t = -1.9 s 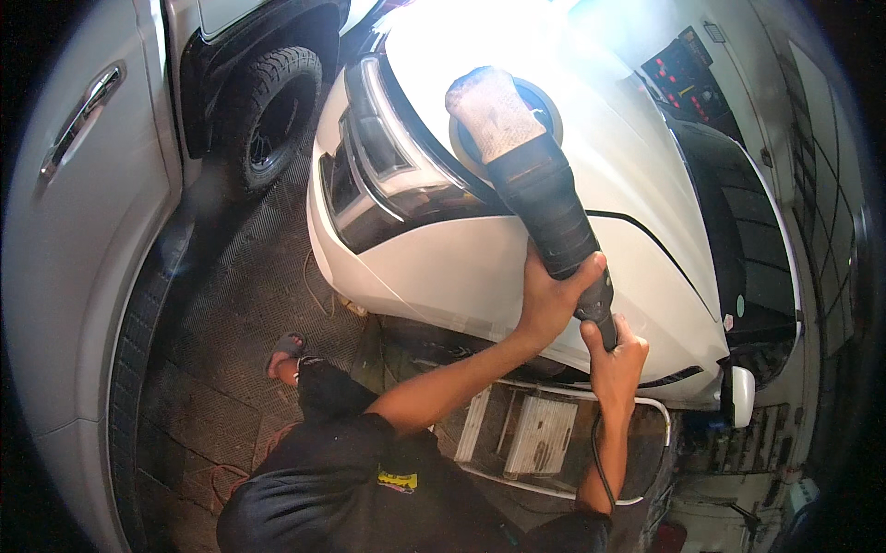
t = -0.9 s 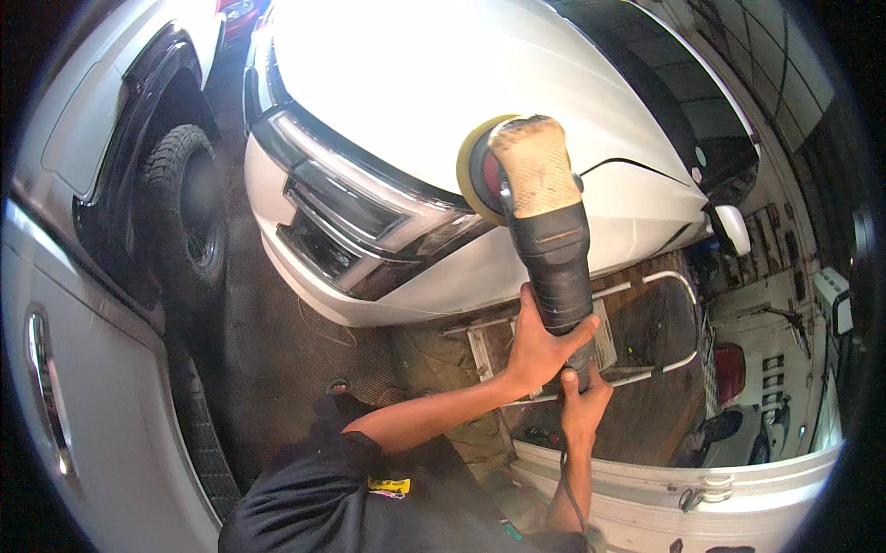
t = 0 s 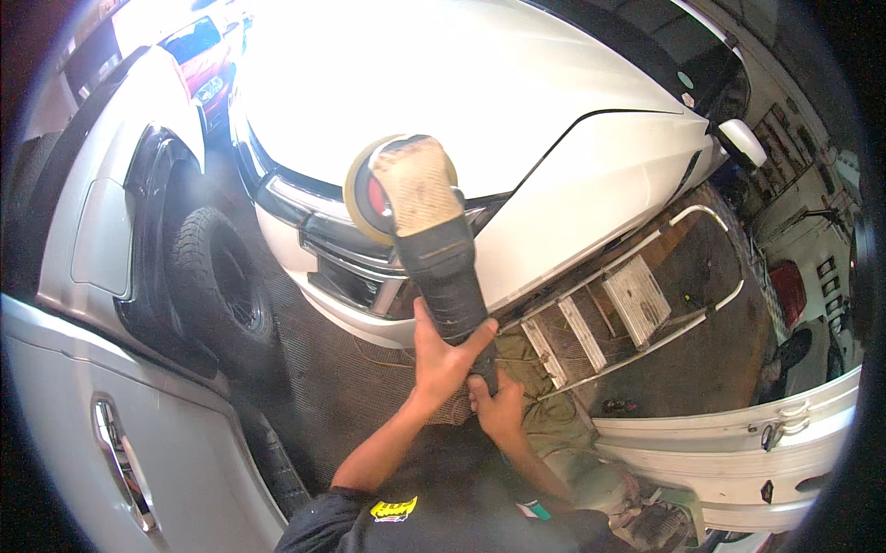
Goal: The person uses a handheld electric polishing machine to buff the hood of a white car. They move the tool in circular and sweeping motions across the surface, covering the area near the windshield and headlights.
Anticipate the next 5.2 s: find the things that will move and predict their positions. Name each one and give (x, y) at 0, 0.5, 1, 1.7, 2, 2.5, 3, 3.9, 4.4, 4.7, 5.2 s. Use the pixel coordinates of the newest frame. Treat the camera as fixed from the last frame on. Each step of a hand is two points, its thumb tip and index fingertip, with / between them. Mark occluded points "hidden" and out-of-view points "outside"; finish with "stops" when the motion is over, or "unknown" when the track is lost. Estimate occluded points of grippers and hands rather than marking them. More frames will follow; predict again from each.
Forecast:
black electric polisher with yellow pad: (439, 260) (374, 244) (377, 257) (458, 251) (511, 231) (497, 221) (434, 212) (417, 199) (453, 186) (495, 189) (581, 209)
left hand: (492, 321)/(448, 292) (430, 299)/(408, 277) (410, 276)/(422, 280) (524, 291)/(507, 286) (578, 269)/(539, 258) (555, 253)/(515, 244) (429, 210)/(444, 225) (367, 181)/(392, 195) (413, 173)/(398, 174) (437, 155)/(437, 181) (563, 204)/(550, 206)
right hand: (461, 380)/(476, 367) (416, 387)/(440, 363) (451, 409)/(469, 348) (540, 409)/(554, 360) (579, 390)/(594, 346) (567, 384)/(575, 338) (495, 378)/(505, 308) (494, 333)/(489, 253) (521, 325)/(496, 262) (576, 322)/(568, 265) (645, 321)/(648, 283)

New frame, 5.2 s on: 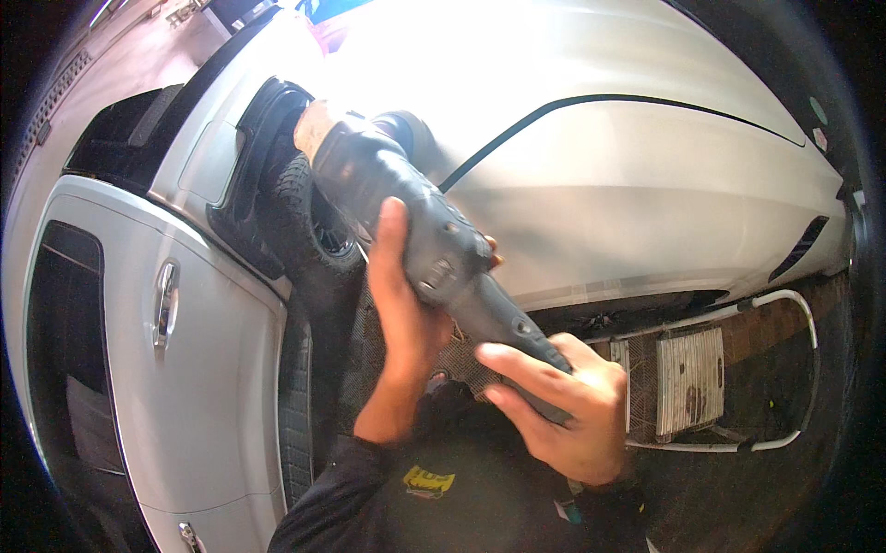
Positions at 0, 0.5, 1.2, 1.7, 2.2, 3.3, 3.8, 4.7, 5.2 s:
black electric polisher with yellow pad: (408, 214) (400, 199) (292, 146) (314, 119) (322, 112) (309, 125) (287, 152) (294, 160) (297, 159)
left hand: (381, 205)/(435, 206) (427, 218)/(418, 202) (284, 144)/(277, 130) (283, 111)/(290, 94) (295, 102)/(295, 88) (282, 115)/(290, 100) (272, 160)/(271, 144) (276, 171)/(277, 149) (279, 168)/(289, 137)
right hand: (496, 397)/(487, 347) (495, 395)/(495, 353) (292, 281)/(274, 232) (256, 268)/(259, 210) (261, 240)/(268, 211) (271, 278)/(268, 251) (303, 278)/(286, 255) (308, 310)/(291, 288) (286, 313)/(279, 293)

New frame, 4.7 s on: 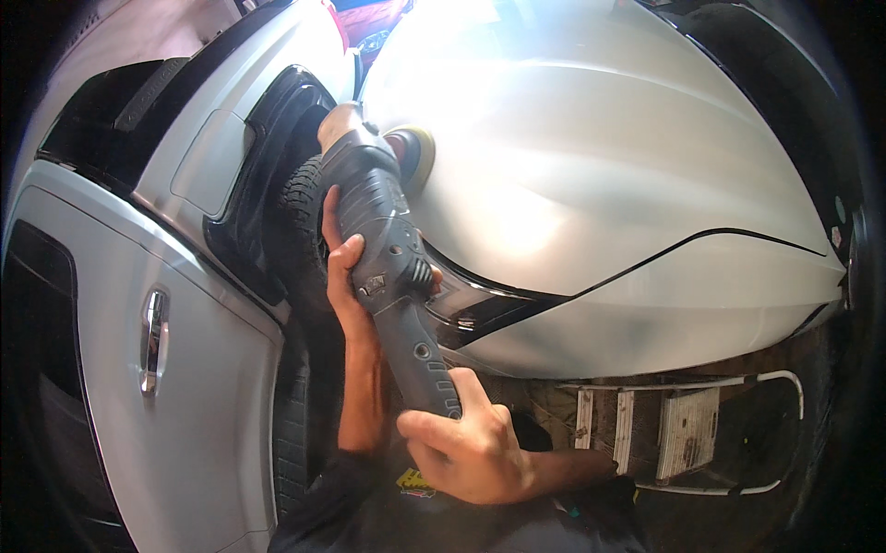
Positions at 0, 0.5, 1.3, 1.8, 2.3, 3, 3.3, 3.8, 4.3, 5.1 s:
black electric polisher with yellow pad: (378, 224) (403, 238) (340, 219) (476, 220) (438, 205) (384, 153) (382, 142) (449, 210) (523, 253) (614, 264)
left hand: (346, 235)/(331, 188) (371, 246)/(361, 179) (322, 225)/(314, 193) (519, 256)/(450, 174) (453, 212)/(407, 163) (388, 142)/(361, 126) (391, 131)/(361, 117) (459, 210)/(405, 166) (574, 317)/(483, 237) (678, 372)/(616, 295)
right hand: (407, 435)/(393, 419) (396, 456)/(389, 438) (381, 380)/(370, 358) (589, 465)/(581, 469) (611, 379)/(602, 378) (525, 261)/(506, 250) (522, 251)/(507, 235) (624, 356)/(618, 351) (667, 429)/(665, 429) (686, 422)/(682, 424)

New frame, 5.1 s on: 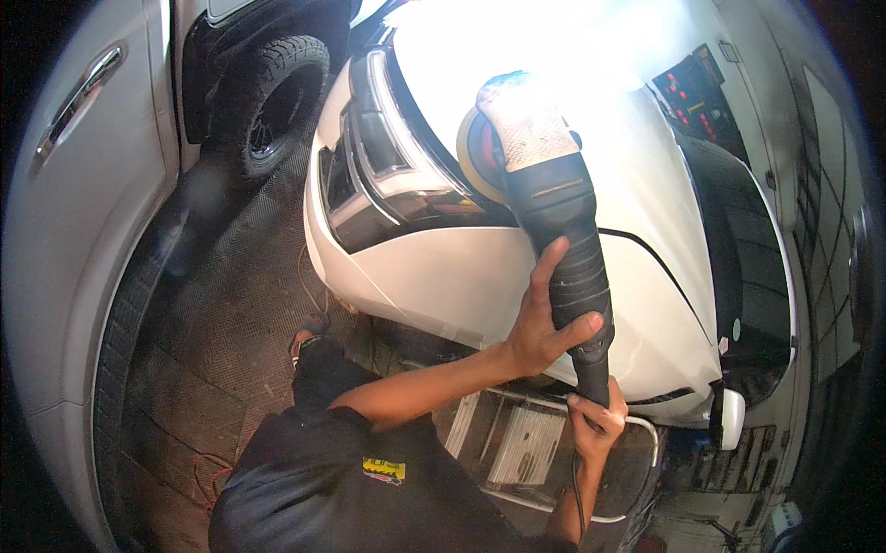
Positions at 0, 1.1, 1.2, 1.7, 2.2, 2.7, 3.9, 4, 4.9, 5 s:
black electric polisher with yellow pad: (559, 221) (568, 182) (560, 155) (471, 43) (445, 7) outside (448, 24) (464, 27) (447, 6) outside
left hand: (592, 327)/(558, 239) (612, 271)/(559, 179) (616, 230)/(549, 142) (501, 56)/(457, 27) (457, 5)/(439, 1) outside (467, 29)/(441, 16) (483, 36)/(457, 20) (456, 1)/outside outside
right hand: (566, 403)/(567, 399) (587, 377)/(597, 358) (591, 365)/(614, 330) (505, 190)/(529, 134) (467, 93)/(467, 45) (466, 60)/(473, 25) (467, 135)/(479, 83) (475, 148)/(492, 95) (368, 52)/(398, 24) (348, 48)/(381, 15)

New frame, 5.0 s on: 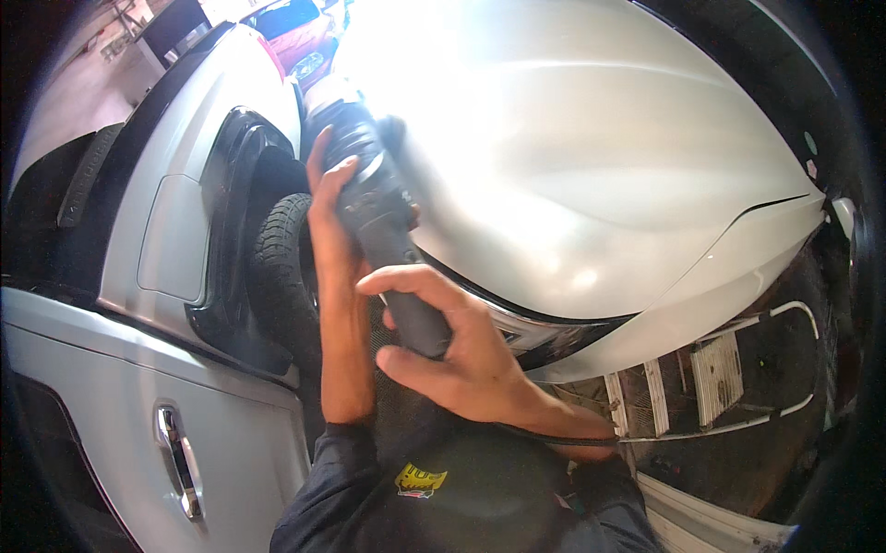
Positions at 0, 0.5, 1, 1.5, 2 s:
black electric polisher with yellow pad: (368, 182) (347, 183) (355, 185) (356, 169) (403, 158)
left hand: (352, 163)/(332, 132) (326, 174)/(310, 149) (325, 186)/(304, 158) (324, 171)/(307, 150) (367, 145)/(338, 122)
right hand: (386, 353)/(364, 285) (361, 344)/(346, 314) (384, 344)/(369, 311) (374, 337)/(361, 302) (411, 355)/(411, 296)

